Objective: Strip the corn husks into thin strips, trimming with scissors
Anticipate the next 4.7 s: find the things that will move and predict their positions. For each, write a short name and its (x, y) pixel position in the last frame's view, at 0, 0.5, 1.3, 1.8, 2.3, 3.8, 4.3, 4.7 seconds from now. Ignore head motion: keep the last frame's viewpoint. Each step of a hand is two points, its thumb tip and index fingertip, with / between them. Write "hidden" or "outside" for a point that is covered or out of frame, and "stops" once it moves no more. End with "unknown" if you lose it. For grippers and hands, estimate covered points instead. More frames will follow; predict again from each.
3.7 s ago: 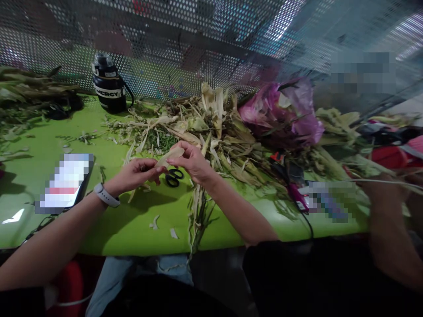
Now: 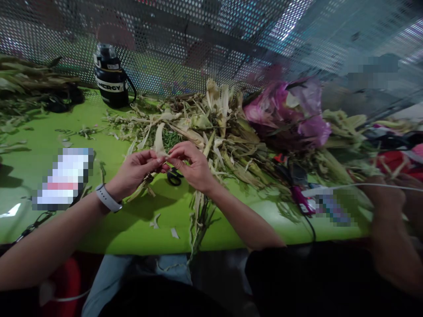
right hand: (169, 160)/(170, 160) (169, 158)/(172, 152) (169, 159)/(170, 153) (169, 160)/(171, 154) (172, 156)/(174, 151) (174, 165)/(169, 165) (169, 158)/(174, 150) (170, 157)/(173, 150)

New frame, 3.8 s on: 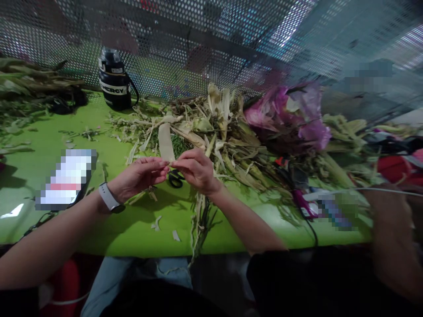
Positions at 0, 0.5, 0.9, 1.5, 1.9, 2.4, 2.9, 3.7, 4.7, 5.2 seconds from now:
right hand: (176, 167)/(172, 167) (172, 160)/(176, 152) (172, 159)/(175, 152) (170, 161)/(173, 153) (173, 162)/(175, 158) (172, 161)/(173, 163) (172, 160)/(176, 158) (171, 161)/(172, 162) (178, 155)/(178, 147) (172, 162)/(170, 162)

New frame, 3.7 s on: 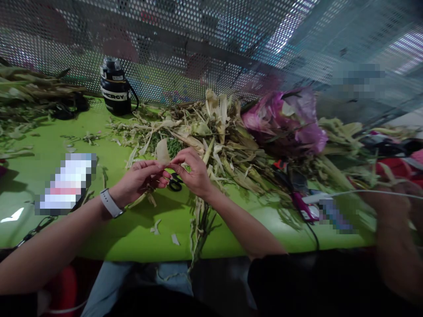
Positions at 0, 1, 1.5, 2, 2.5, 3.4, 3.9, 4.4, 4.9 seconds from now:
right hand: (170, 165)/(171, 166) (177, 158)/(177, 151) (171, 166)/(169, 165) (171, 164)/(173, 165) (171, 166)/(169, 164) (170, 164)/(174, 152) (171, 162)/(174, 163) (171, 161)/(177, 164) (170, 162)/(175, 166)

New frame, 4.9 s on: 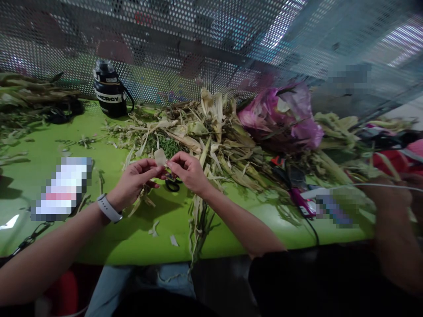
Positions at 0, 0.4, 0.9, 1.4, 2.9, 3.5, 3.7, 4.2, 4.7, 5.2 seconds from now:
pale corn husk strip: (161, 158) (159, 158) (160, 159) (162, 159) (160, 160) (165, 167) (165, 166) (161, 162) (163, 166) (165, 166)
right hand: (165, 163)/(171, 167) (165, 169)/(164, 165) (165, 168)/(165, 168) (165, 166)/(168, 157) (165, 169)/(165, 162) (166, 167)/(171, 158) (168, 167)/(170, 156) (164, 168)/(165, 166) (165, 169)/(168, 167) (168, 166)/(169, 156)

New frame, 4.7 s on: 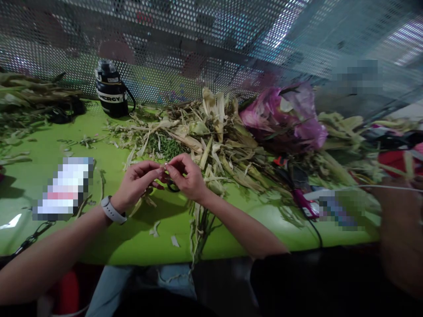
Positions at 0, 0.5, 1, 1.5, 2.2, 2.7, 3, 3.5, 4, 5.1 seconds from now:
pale corn husk strip: (165, 166) (166, 167) (164, 167) (161, 172) (163, 168) (143, 162) (142, 161) hidden hidden hidden
folded corn husk figure with wing-like strips: (145, 198) (145, 198) (145, 198) (145, 198) (145, 198) (141, 202) (146, 201) (167, 178) (168, 177) (171, 176)
left hand: (164, 171)/(165, 171) (164, 171)/(165, 167) (158, 168)/(161, 169) (161, 169)/(161, 173) (165, 171)/(164, 173) (147, 147)/(147, 150) (145, 146)/(146, 150) (165, 175)/(166, 175) (166, 177)/(164, 178) (168, 175)/(162, 176)
right hand: (166, 169)/(169, 168) (169, 166)/(170, 156) (165, 171)/(164, 166) (164, 176)/(157, 170) (169, 163)/(166, 161) (141, 191)/(145, 195) (158, 204)/(151, 191) (171, 186)/(169, 176) (174, 186)/(168, 173) (172, 181)/(169, 172)

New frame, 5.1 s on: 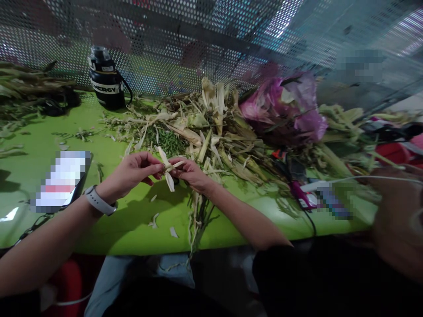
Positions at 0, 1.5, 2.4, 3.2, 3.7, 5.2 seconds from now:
folded corn husk figure with wing-like strips: (169, 168) (170, 173) (166, 167) (172, 167) (171, 167) (163, 182)
left hand: (165, 167)/(160, 168) (170, 173)/(174, 173) (165, 171)/(166, 172) (170, 176)/(173, 180) (172, 181)/(172, 186) (169, 182)/(169, 185)
right hand: (170, 174)/(167, 165) (171, 181)/(174, 175) (170, 180)/(160, 174) (170, 172)/(169, 175) (169, 174)/(169, 171) (176, 174)/(160, 173)

